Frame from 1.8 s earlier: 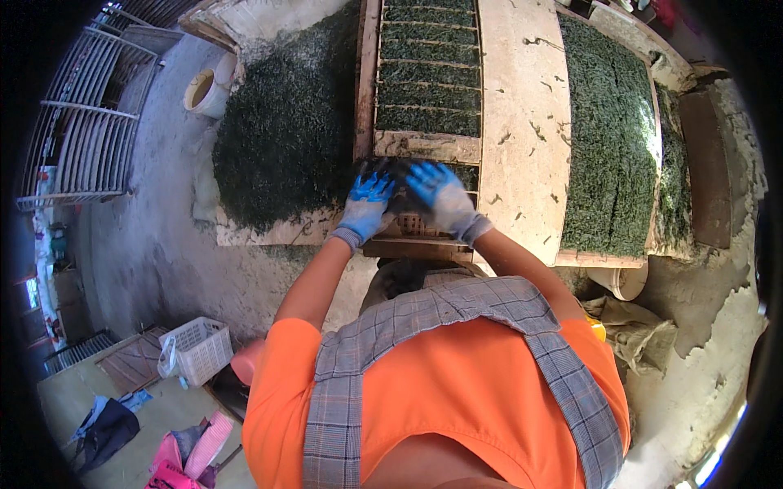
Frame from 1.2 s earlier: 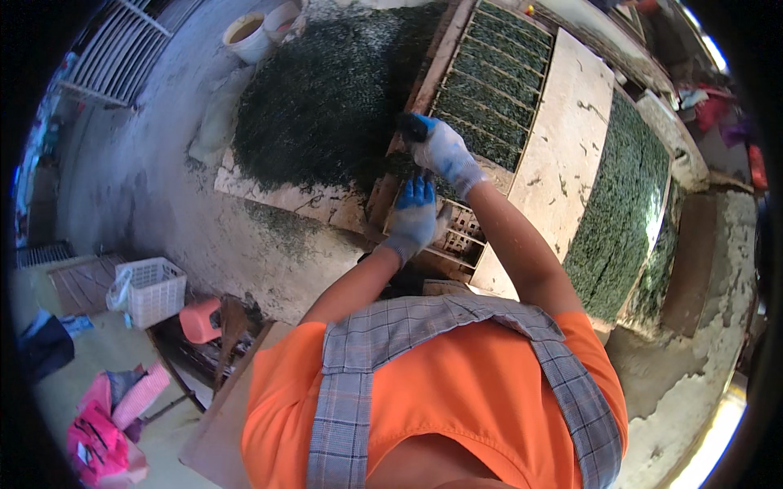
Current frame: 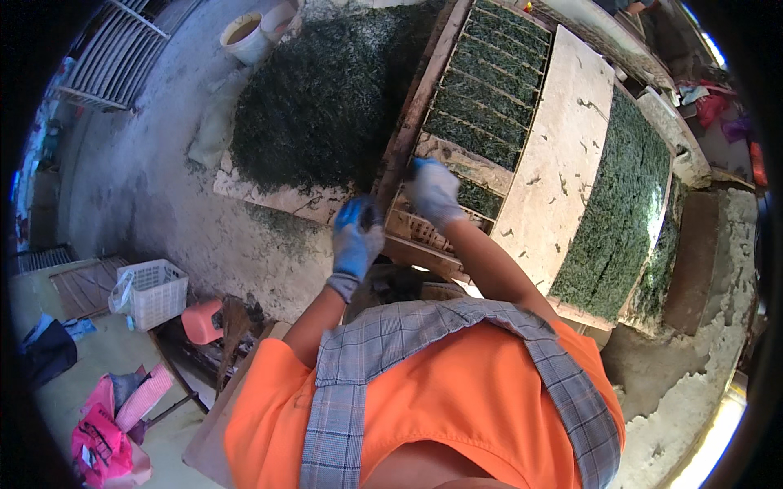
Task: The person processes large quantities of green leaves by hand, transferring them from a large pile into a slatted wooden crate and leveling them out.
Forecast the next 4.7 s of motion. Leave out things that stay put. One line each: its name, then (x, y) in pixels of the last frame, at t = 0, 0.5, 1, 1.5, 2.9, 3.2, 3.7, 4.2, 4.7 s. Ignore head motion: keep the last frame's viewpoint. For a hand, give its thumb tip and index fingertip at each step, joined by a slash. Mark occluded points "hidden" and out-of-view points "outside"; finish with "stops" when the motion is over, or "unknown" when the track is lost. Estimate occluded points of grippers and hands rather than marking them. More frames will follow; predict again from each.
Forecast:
short wooden pressing board: (465, 164) (465, 164) (465, 164) (465, 164) (442, 179) (454, 187) stops
bunch of green leaves: hidden hidden hidden hidden hidden hidden hidden outside (297, 70)
left hand: (374, 216)/(369, 204) (373, 208)/(375, 194) (428, 207)/(431, 181) (417, 198)/(440, 177) (423, 194)/(423, 183) (352, 196)/(353, 177) (247, 231)/(249, 222) (182, 46)/(193, 24) (297, 41)/(309, 42)
right hand: (421, 183)/(425, 173) (431, 191)/(426, 177) (483, 210)/(493, 185) (471, 209)/(486, 181) (447, 179)/(446, 168) (315, 142)/(310, 115) (315, 88)/(323, 79) unknown

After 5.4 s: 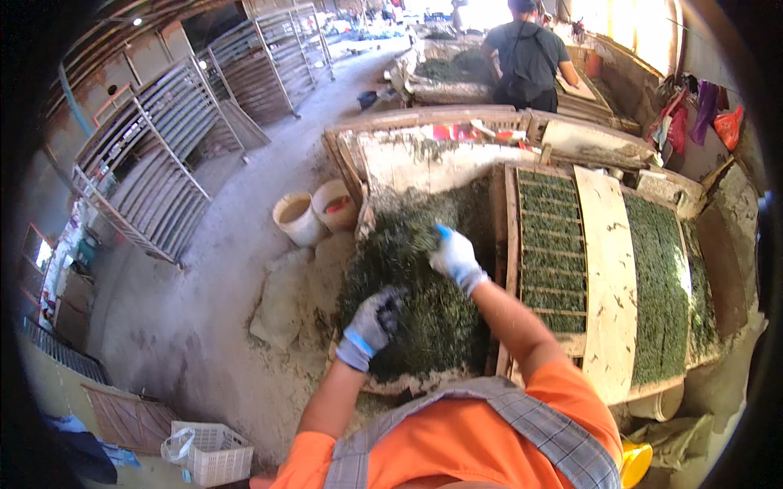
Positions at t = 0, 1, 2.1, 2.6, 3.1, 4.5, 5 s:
bunch of green leaves: (401, 306) (411, 297) (375, 249) (586, 364) (536, 356) (536, 373) (590, 379)
left hand: (386, 288)/(401, 287) (406, 279)/(413, 277) (375, 201)/(389, 208) (575, 393)/(571, 395) (489, 359)/(488, 355) (516, 313)/(519, 304) (466, 197)/(445, 189)
right hand: (435, 254)/(431, 229) (437, 343)/(426, 319) (452, 321)/(449, 309) (601, 345)/(580, 328) (562, 341)/(556, 341) (543, 373)/(549, 374) (545, 392)/(550, 383)

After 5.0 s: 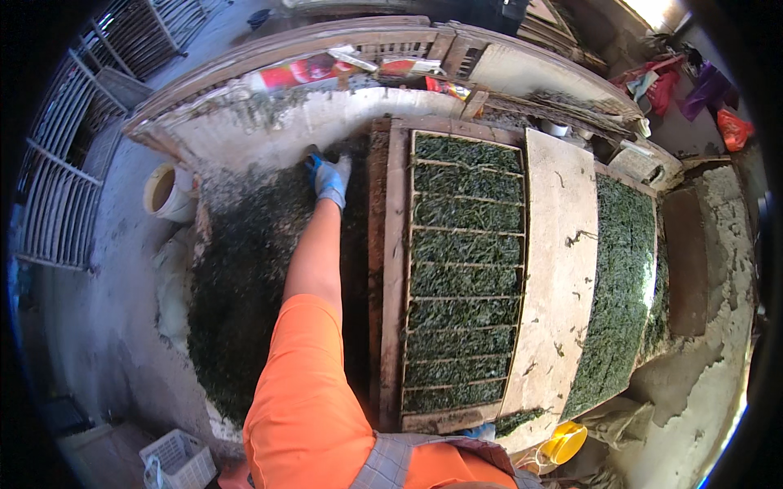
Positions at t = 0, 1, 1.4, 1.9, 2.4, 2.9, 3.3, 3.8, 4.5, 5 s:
bunch of green leaves: (508, 423) (509, 424) (512, 421) (510, 418) (440, 422) (457, 420) (454, 416) (447, 430) (452, 421) (454, 427)
small tuft of green leaves: hidden (354, 189) (342, 206) (316, 234) (375, 402) (450, 395) hidden hidden hidden hidden
left hand: (346, 158)/(315, 148) (346, 194)/(354, 186) (342, 223)/(348, 209) (325, 248)/(326, 234) (355, 418)/(391, 397) (439, 421)/(449, 391) (400, 410)/(365, 382) (398, 434)/(393, 419) (404, 437)/(410, 420) (410, 446)/(419, 430)
right hand: (453, 432)/(460, 423) (452, 438)/(454, 425) (453, 433)/(456, 421) (448, 430)/(454, 425) (443, 423)/(449, 411) (465, 414)/(464, 401) (471, 427)/(475, 417) (439, 420)/(436, 405) (476, 427)/(483, 411) (471, 439)/(477, 422)

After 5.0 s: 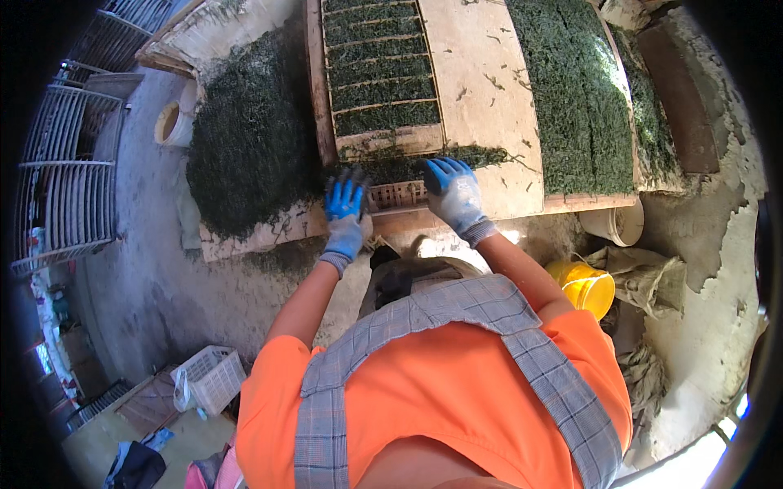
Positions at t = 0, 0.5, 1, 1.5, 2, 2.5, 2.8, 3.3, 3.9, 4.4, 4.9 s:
short wooden pressing board: (389, 143) (389, 143) (389, 143) (389, 143) (389, 143) (389, 143) (389, 143) (389, 143) (389, 143) (389, 143) (378, 173)
bunch of green leaves: (401, 166) (393, 169) (392, 170) (412, 168) (400, 166) (406, 168) (396, 171) (354, 168) (402, 164) (393, 172) hidden
left hand: (366, 204)/(369, 177) (362, 207)/(367, 175) (387, 204)/(390, 175) (398, 209)/(408, 180) (411, 195)/(412, 174) (385, 196)/(395, 171) (378, 207)/(386, 181) (403, 188)/(372, 170) (410, 197)/(385, 176) (363, 182)/(354, 164) (355, 184)/(347, 179)
right hand: (423, 178)/(424, 157) (392, 151)/(389, 140) (361, 147)/(354, 134) (491, 169)/(494, 144) (448, 141)/(443, 119) (443, 193)/(440, 172) (422, 174)/(417, 166) (324, 155)/(325, 147) (430, 157)/(428, 145) (412, 144)/(412, 136) (412, 179)/(401, 161)

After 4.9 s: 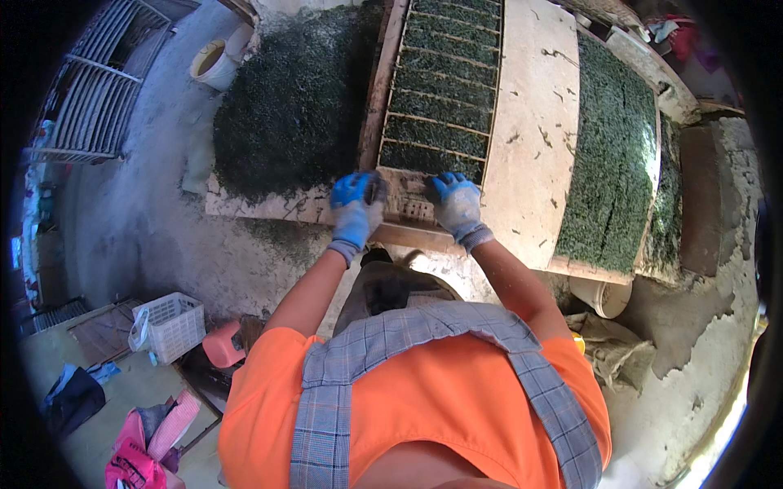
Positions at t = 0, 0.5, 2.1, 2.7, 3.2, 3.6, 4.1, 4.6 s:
short wooden pressing board: (410, 185) (393, 162) (426, 188) stops
bunch of green leaves: hidden hidden (255, 56) (289, 117) outside (260, 88) (169, 58) (171, 64)
left hand: (384, 188)/(377, 181) (394, 174)/(396, 170) (263, 65)/(289, 60) (244, 111)/(257, 106) (175, 68)/(198, 52) (256, 85)/(263, 84) (151, 21)/(165, 13) (139, 35)/(160, 23)
right hand: (438, 200)/(433, 180) (360, 152)/(357, 137) outside (340, 88)/(342, 80) outside (268, 78)/(259, 66) (261, 106)/(251, 83) (201, 88)/(204, 94)

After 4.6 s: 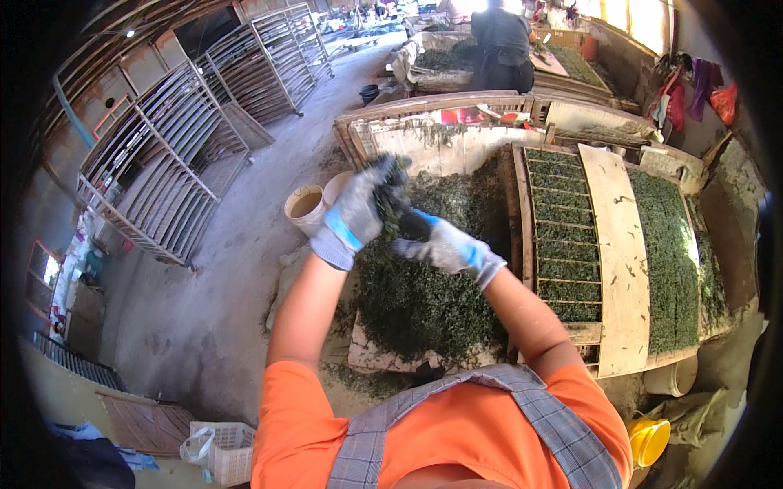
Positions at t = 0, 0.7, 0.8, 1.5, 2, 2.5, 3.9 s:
bunch of green leaves: (391, 208) (422, 277) (416, 278) (624, 369) (546, 347) (563, 352) (565, 354)
left hand: (387, 160)/(402, 160) (399, 256)/(411, 245) (398, 261)/(409, 258) (610, 388)/(606, 396) (510, 333)/(500, 315) (524, 354)/(506, 332) (535, 349)/(534, 343)
right hand: (408, 242)/(396, 247) (463, 290)/(465, 282) (473, 312)/(475, 297) (639, 347)/(628, 334) (567, 344)/(571, 342) (609, 341)/(608, 349) (598, 349)/(594, 343)

